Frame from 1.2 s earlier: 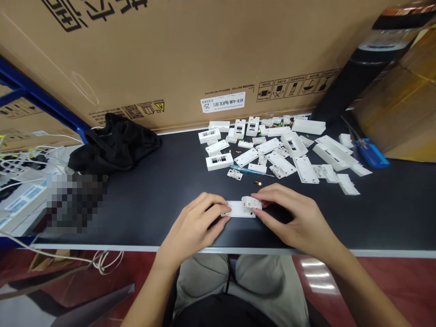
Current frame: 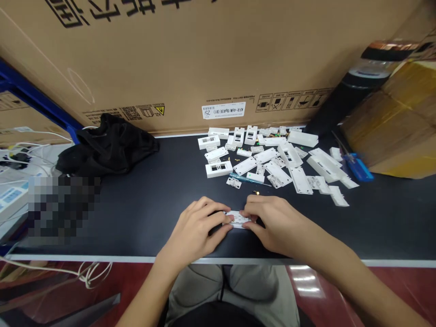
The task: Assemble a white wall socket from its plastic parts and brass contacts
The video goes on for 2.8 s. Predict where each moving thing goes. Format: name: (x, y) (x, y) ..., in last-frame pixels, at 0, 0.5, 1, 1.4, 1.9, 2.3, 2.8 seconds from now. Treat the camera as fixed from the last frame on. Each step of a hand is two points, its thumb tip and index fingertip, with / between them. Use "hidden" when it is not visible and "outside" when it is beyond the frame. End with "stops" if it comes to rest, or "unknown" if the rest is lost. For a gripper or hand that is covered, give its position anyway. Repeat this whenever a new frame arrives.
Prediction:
thin teal screwdriver: (247, 180) (247, 180) (247, 180) (236, 178) (366, 152) (372, 185) (359, 181)
right hand: (246, 219)/(247, 225) (264, 187)/(260, 183) (256, 184)/(256, 185) (241, 178)/(242, 178) (356, 159)/(367, 157) (367, 190)/(367, 185) (356, 188)/(356, 182)

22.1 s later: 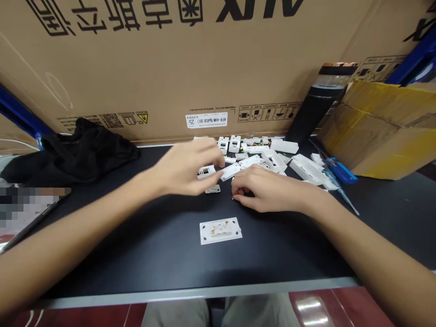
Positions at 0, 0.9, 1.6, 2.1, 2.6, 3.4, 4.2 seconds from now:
white slotted socket housing: (206, 173) (202, 174) (209, 183) (211, 195) (209, 191) (206, 182) (184, 169)
flat white cover plate: (230, 171) (230, 171) (232, 177) (232, 178) (231, 180) stops
left hand: (221, 174)/(220, 166) (206, 180)/(206, 174) (204, 184)/(210, 180) (213, 200)/(213, 194) (212, 194)/(214, 186) (212, 185)/(205, 183) (188, 153)/(187, 167)
right hand: (240, 195)/(240, 201) (234, 185)/(235, 187) (242, 174)/(234, 177) (241, 170)/(239, 175) (244, 170)/(239, 172) (254, 167)/(240, 165) (245, 170)/(236, 172)

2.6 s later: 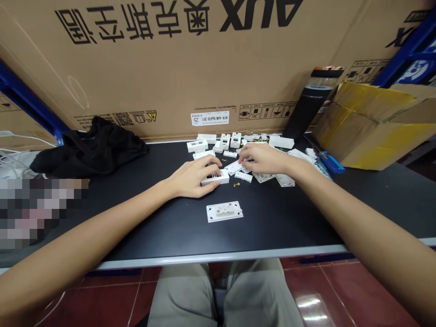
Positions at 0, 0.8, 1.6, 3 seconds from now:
white slotted socket housing: (215, 179) (212, 171) (194, 160) (206, 176)
left hand: (218, 182)/(219, 176) (217, 174)/(211, 173) (197, 146)/(196, 159) (207, 182)/(211, 174)
right hand: (245, 162)/(240, 165) (254, 160)/(242, 158) (246, 162)/(238, 165) (254, 172)/(249, 169)

